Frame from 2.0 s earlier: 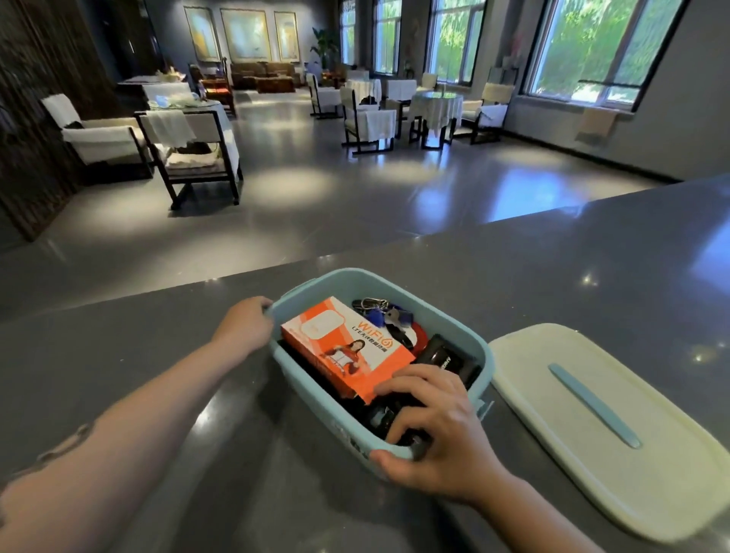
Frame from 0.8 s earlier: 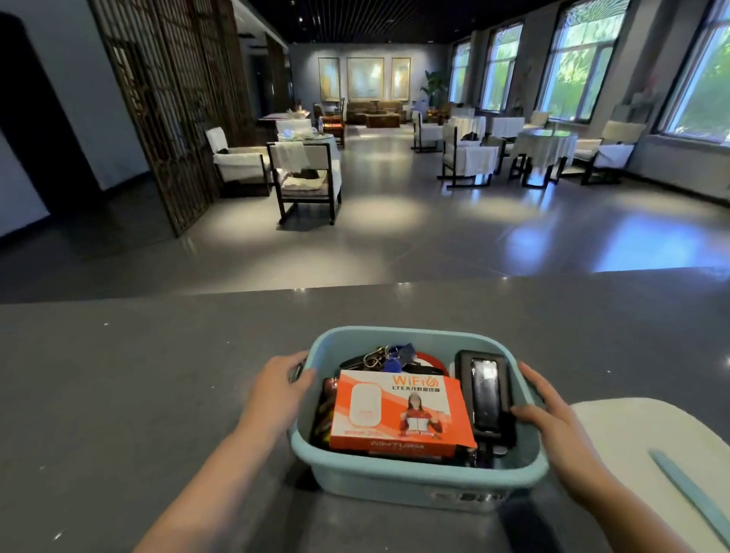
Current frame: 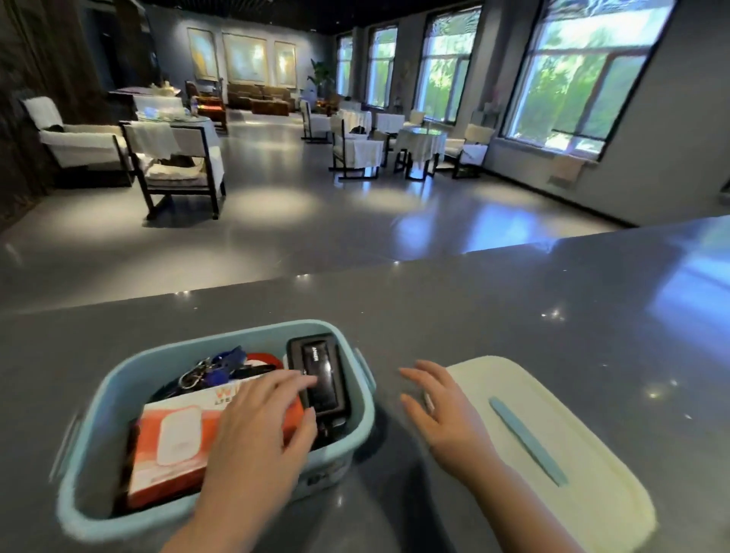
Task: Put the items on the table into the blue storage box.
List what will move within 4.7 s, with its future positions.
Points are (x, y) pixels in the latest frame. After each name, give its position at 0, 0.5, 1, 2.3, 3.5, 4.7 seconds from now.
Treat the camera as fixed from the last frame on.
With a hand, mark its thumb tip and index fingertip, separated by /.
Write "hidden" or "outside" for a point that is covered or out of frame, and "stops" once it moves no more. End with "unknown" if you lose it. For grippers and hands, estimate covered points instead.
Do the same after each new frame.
cream lid with blue handle: (538, 454) (541, 446) (516, 404) (187, 411) (210, 407) (125, 431)
left hand: (314, 410)/(321, 379) (391, 405)/(394, 376) (378, 391)/(377, 353) (270, 385)/(259, 344) (284, 380)/(273, 344) (103, 443)/(111, 425)
right hand: (402, 396)/(398, 369) (536, 434)/(521, 415) (515, 385)/(506, 360) (308, 386)/(307, 353) (335, 373)/(343, 350) (152, 432)/(143, 395)

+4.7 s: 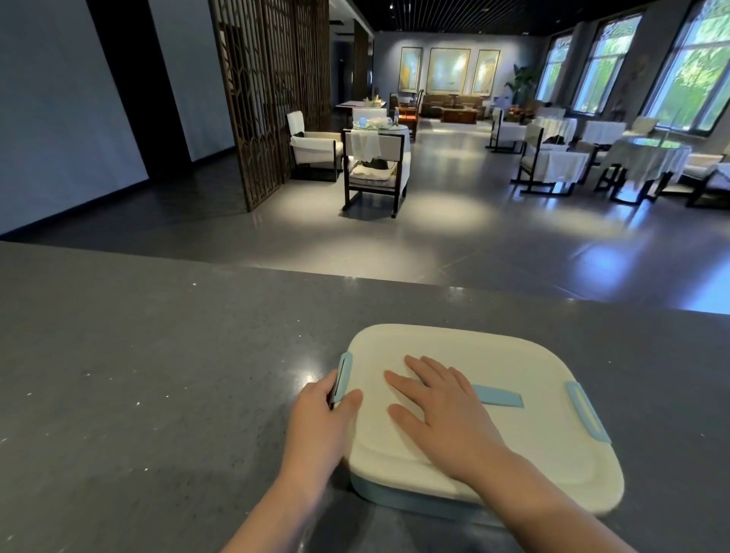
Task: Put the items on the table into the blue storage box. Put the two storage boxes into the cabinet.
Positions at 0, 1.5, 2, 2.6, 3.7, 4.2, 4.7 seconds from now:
blue storage box: (439, 505) (439, 532) outside hidden hidden hidden hidden
cream lid with blue handle: (479, 413) (486, 437) outside hidden hidden hidden hidden
left hand: (358, 393)/(373, 383) (383, 378)/(376, 354) outside/(697, 518) unknown
right hand: (393, 400)/(384, 365) (601, 464)/(608, 464) outside unknown

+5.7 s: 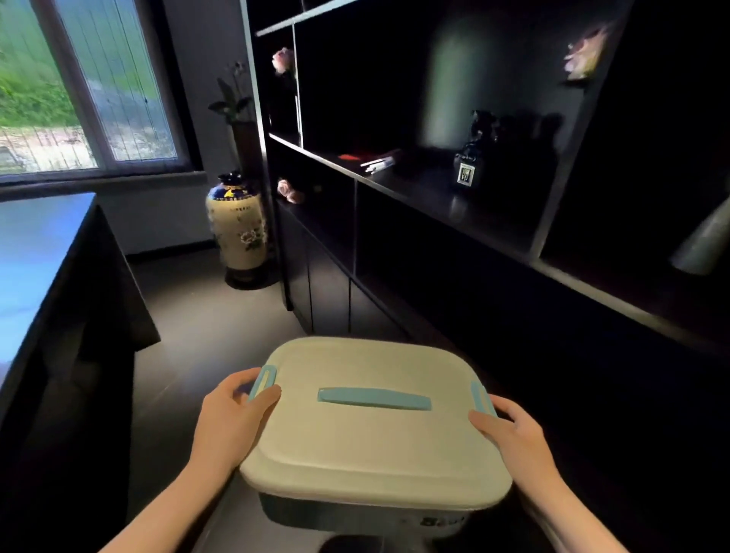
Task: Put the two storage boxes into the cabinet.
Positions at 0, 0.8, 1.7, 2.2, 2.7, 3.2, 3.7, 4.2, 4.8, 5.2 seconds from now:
blue storage box: (365, 519) (383, 318) (389, 279) (391, 272) (441, 299) hidden hidden hidden hidden hidden
cream lid with blue handle: (374, 416) (404, 284) (412, 258) (413, 252) (456, 286) hidden hidden hidden hidden hidden
left hand: (275, 384)/(265, 368) (361, 265)/(360, 259) (389, 288)/(401, 285) (397, 286)/(412, 284) (488, 439)/(508, 451) unknown
right hand: (468, 415)/(474, 397) (465, 307)/(490, 310) (406, 295)/(425, 297) (409, 291)/(430, 295) (491, 547)/outside unknown

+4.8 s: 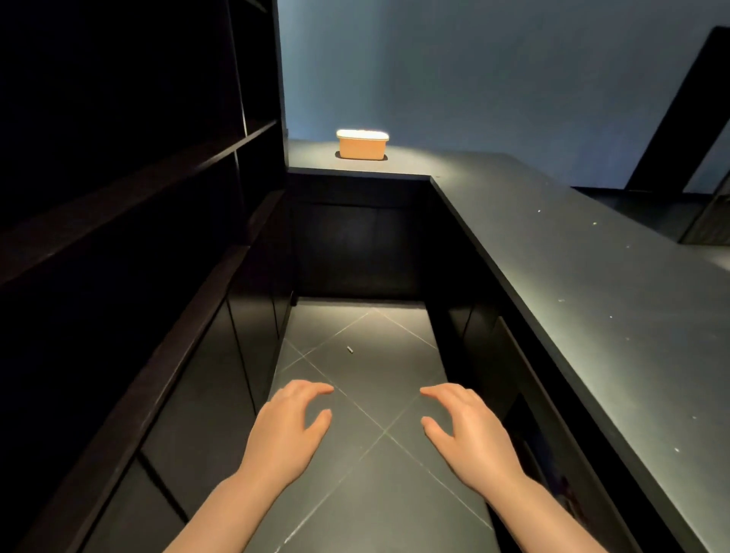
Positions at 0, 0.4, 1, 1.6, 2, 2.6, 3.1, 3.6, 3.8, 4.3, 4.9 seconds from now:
orange storage box with cream lid: (363, 144) (363, 144) (363, 144) (363, 144) (363, 144) (363, 144) (362, 144) (362, 145) (362, 146) (347, 145) (326, 168)
left hand: (329, 410)/(336, 387) (336, 279)/(342, 268) (350, 205)/(352, 198) (357, 170)/(359, 166) (363, 153)/(364, 149) (349, 130)/(350, 127) (344, 135)/(342, 131) (342, 134)/(339, 130) (342, 135)/(338, 131) (325, 136)/(319, 130) (325, 163)/(315, 160)
right hand: (424, 415)/(420, 388) (389, 289)/(388, 276) (377, 204)/(375, 197) (376, 174)/(375, 170) (383, 155)/(382, 150) (373, 132)/(373, 129) (380, 137)/(382, 135) (382, 136)/(383, 132) (381, 137)/(383, 132) (363, 136)/(362, 128) (326, 153)/(316, 145)

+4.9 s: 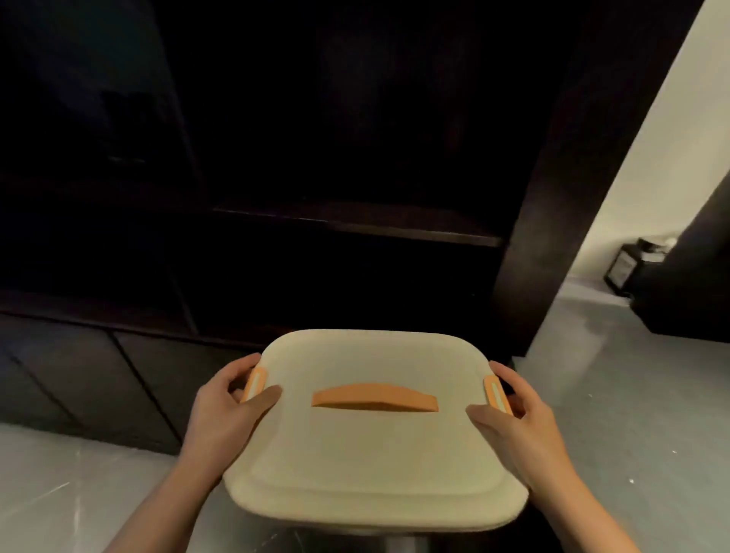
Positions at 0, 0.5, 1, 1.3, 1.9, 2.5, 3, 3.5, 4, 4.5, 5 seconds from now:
orange storage box with cream lid: (375, 428) outside outside outside outside outside outside outside outside outside outside
left hand: (279, 391)/(265, 356) outside outside outside outside outside outside outside outside outside outside
right hand: (467, 415)/(481, 368) (54, 405)/(72, 354) outside outside outside outside outside outside outside outside outside

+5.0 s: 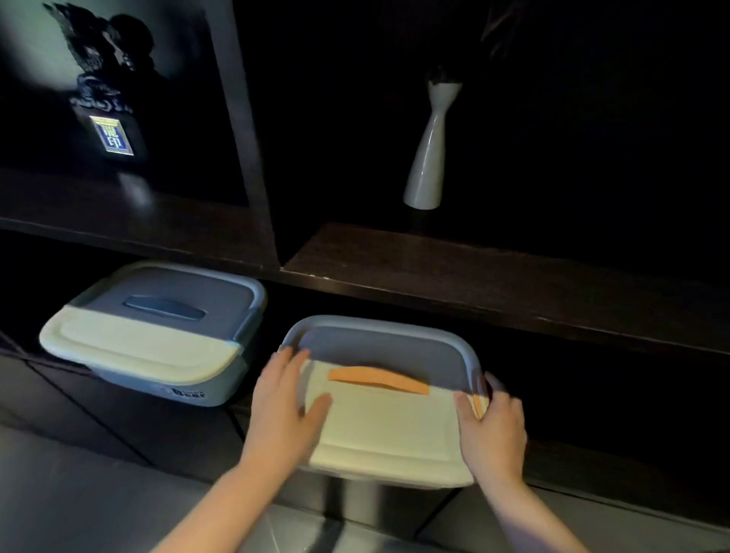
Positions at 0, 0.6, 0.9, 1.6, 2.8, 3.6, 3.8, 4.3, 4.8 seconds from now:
orange storage box with cream lid: (382, 401) (372, 374) (373, 367) (353, 373) stops
dark cabinet door: (354, 502) (354, 502) (354, 502) (354, 502) (379, 538) outside outside outside outside
left hand: (327, 394)/(309, 355) (336, 403)/(329, 377) (333, 391)/(324, 366) (207, 470)/(226, 436) outside outside outside (155, 505)/(181, 465) (185, 447)/(205, 405)
right hand: (460, 397)/(484, 377) (389, 413)/(395, 388) (389, 405)/(395, 384) (234, 461)/(239, 412) outside outside outside outside/(220, 515) (223, 425)/(256, 411)

